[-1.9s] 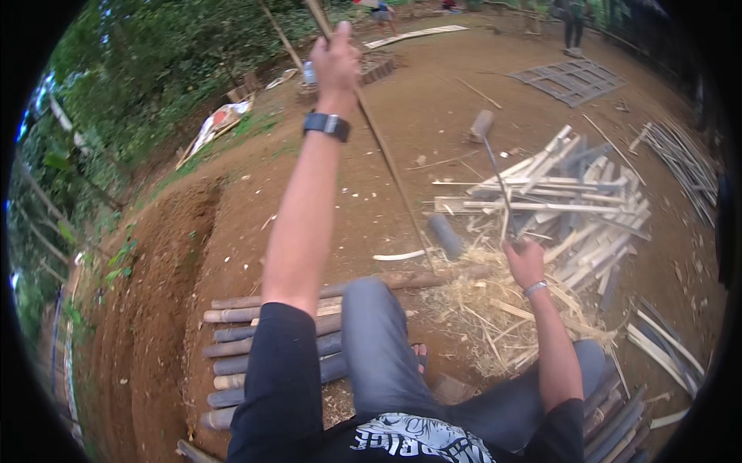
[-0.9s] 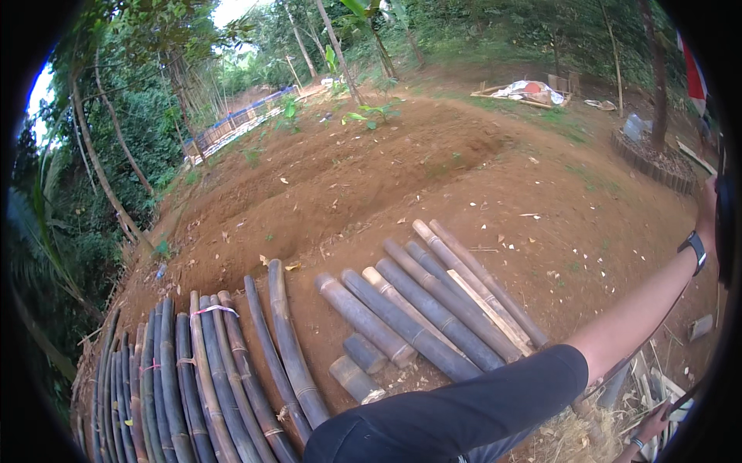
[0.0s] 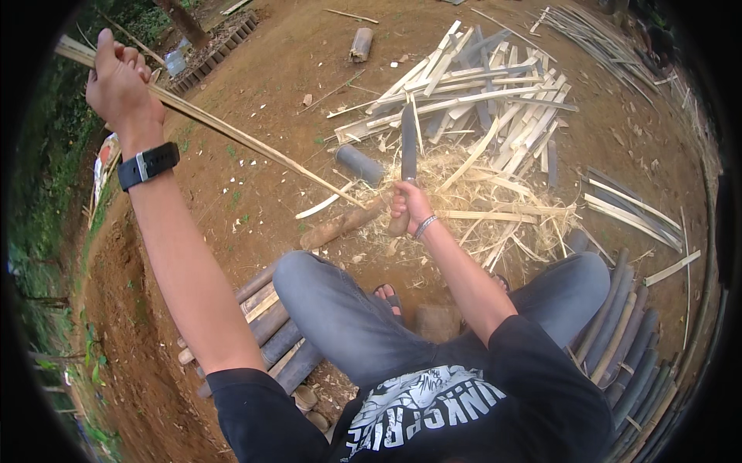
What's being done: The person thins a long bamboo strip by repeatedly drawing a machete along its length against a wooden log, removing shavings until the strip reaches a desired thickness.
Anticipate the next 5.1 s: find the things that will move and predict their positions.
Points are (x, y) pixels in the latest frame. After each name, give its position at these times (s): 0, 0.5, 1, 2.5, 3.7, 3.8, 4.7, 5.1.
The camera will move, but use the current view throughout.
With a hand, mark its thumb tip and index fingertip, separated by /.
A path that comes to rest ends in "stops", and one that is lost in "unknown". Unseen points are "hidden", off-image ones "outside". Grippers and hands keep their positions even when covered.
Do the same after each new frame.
long bamboo strip: (226, 131) (238, 156) (236, 168) (254, 192) (245, 182) (240, 184) (243, 161) (243, 163)
machete: (409, 150) (365, 190) (356, 207) (372, 219) (369, 215) (360, 212) (288, 180) (354, 207)
left hand: (105, 31)/(118, 47) (112, 100)/(138, 117) (85, 140)/(128, 142) (78, 182)/(115, 175) (82, 155)/(121, 156) (78, 158)/(118, 159) (93, 114)/(134, 123) (89, 121)/(129, 130)
right hand: (396, 182)/(399, 191) (371, 230)/(382, 249) (362, 228)/(364, 258) (368, 237)/(368, 265) (361, 235)/(360, 261) (356, 236)/(355, 263) (311, 220)/(315, 253) (344, 228)/(343, 259)

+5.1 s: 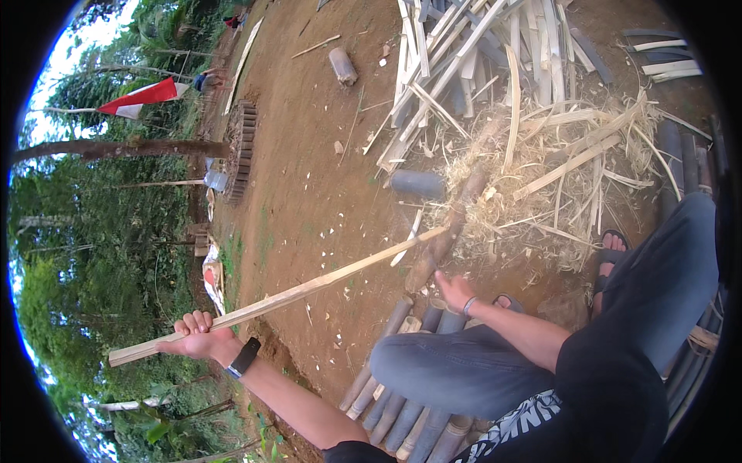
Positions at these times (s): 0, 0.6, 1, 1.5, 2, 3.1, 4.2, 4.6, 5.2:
long bamboo strip: (290, 295) (298, 288) (300, 291) (297, 287) (299, 281) (291, 293) (289, 288) (294, 289) (289, 283)
machete: (427, 249) (386, 259) (410, 252) (386, 256) (437, 245) (375, 260) (365, 265) (373, 262) (439, 245)
left hand: (156, 350)/(187, 336) (155, 341)/(186, 329) (157, 340)/(186, 330) (154, 335)/(184, 323) (150, 326)/(182, 316) (154, 344)/(185, 331) (152, 332)/(183, 321) (155, 338)/(185, 327) (148, 325)/(180, 315)
right hand: (427, 276)/(441, 302) (406, 281)/(424, 306) (421, 277)/(437, 301) (420, 278)/(437, 300) (445, 265)/(459, 289) (403, 290)/(428, 307) (399, 290)/(424, 307) (404, 289)/(428, 308) (441, 269)/(453, 294)

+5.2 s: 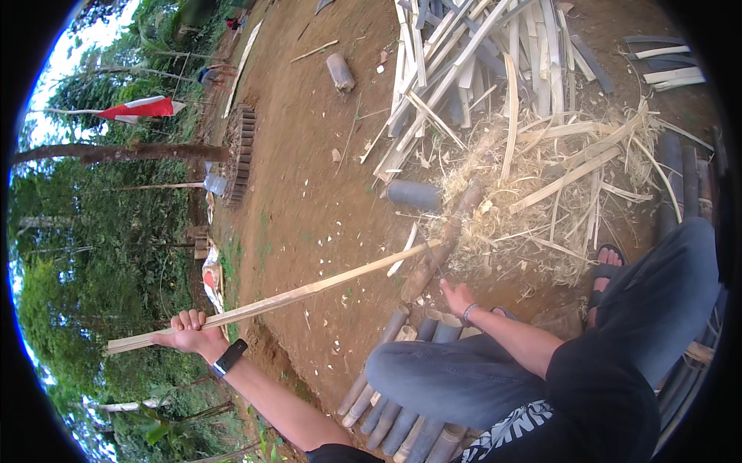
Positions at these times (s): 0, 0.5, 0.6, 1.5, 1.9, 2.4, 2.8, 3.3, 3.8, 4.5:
long bamboo strip: (286, 297) (288, 297) (290, 296) (276, 299) (267, 301) (233, 314) (211, 264) (240, 233) (256, 213) (277, 253)
machete: (436, 257) (402, 262) (379, 259) (415, 260) (426, 261) (428, 260) (456, 182) (447, 118) (440, 154) (467, 233)
left hand: (150, 337)/(181, 328) (149, 339)/(179, 328) (151, 340)/(182, 330) (152, 341)/(184, 328) (149, 339)/(182, 325) (143, 329)/(180, 310) (93, 241)/(131, 236) (114, 211)/(160, 207) (259, 196)/(274, 208) (271, 245)/(299, 251)
right hand: (438, 282)/(450, 305) (419, 287)/(436, 308) (412, 289)/(432, 308) (428, 283)/(444, 305) (440, 282)/(451, 303) (445, 275)/(456, 295) (473, 219)/(495, 215) (520, 189)/(543, 168) (506, 203)/(525, 177) (502, 253)/(524, 259)

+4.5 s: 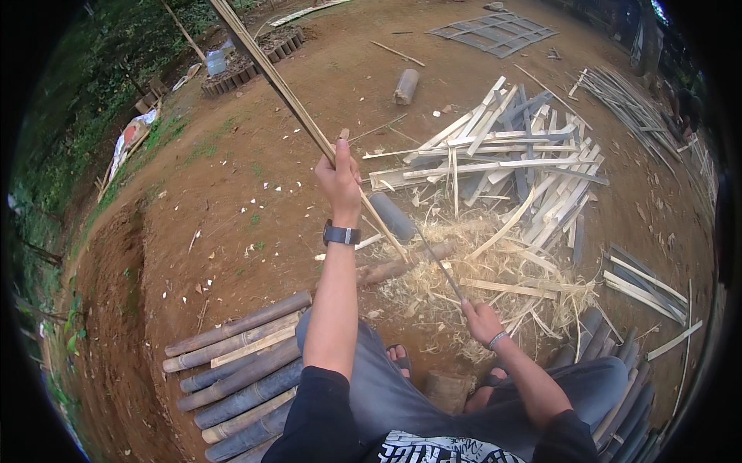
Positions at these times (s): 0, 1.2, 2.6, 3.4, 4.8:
long bamboo strip: (329, 153) hidden (339, 175) (341, 174) (358, 175)
machete: (444, 270) (402, 278) (409, 261) (401, 257) (422, 219)
right hand: (464, 301)/(470, 317) (407, 299)/(403, 321) (401, 286)/(390, 311) (400, 290)/(389, 315) (399, 251)/(400, 257)

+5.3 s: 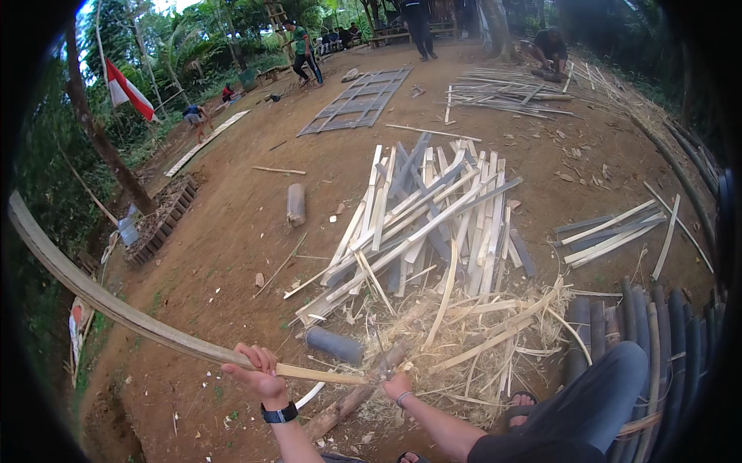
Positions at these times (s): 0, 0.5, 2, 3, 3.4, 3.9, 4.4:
long bamboo strip: (255, 366) (247, 362) (235, 379) (226, 384) (233, 378) (238, 377) (255, 384)
machete: (381, 347) (414, 337) (342, 393) (333, 394) (356, 392) (341, 383) (337, 378)
left hand: (219, 366)/(254, 365) (213, 363)/(246, 361) (187, 383)/(223, 382) (180, 387)/(214, 385) (184, 379)/(221, 378) (188, 382)/(224, 380) (206, 394)/(243, 387)
right hand: (383, 382)/(391, 384) (428, 378)/(441, 375) (362, 420)/(365, 444) (348, 422)/(354, 444) (371, 416)/(375, 438) (355, 409)/(362, 434) (357, 410)/(366, 434)

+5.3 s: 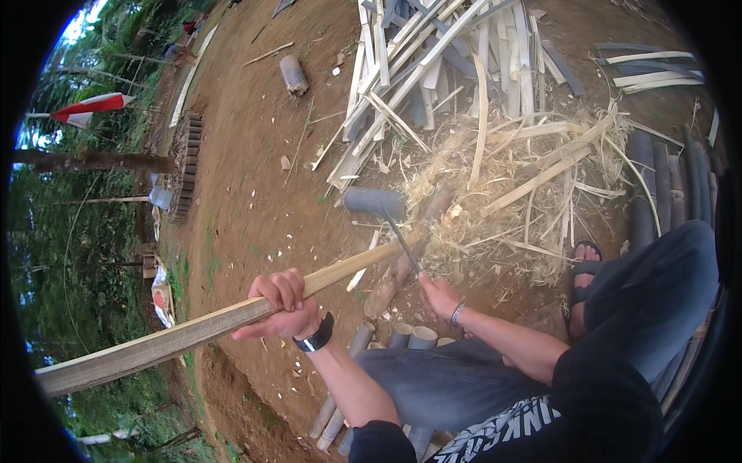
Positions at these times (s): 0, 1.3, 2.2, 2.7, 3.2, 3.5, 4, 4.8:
long bamboo strip: (278, 300) (267, 281) (261, 291) (263, 285) (264, 283) (265, 281) (285, 301) (237, 374)
machete: (401, 241) (397, 247) (377, 250) (404, 242) (419, 242) (384, 243) (405, 246) (309, 306)
left hand: (230, 338)/(274, 303) (219, 314)/(258, 290) (214, 319)/(253, 297) (215, 314)/(255, 292) unknown
right hand: (418, 272)/(429, 303) (422, 276)/(436, 302) (405, 282)/(422, 310) (423, 273)/(436, 298) (426, 271)/(439, 298) (410, 278)/(425, 303) (416, 282)/(435, 305) (382, 345)/(391, 339)

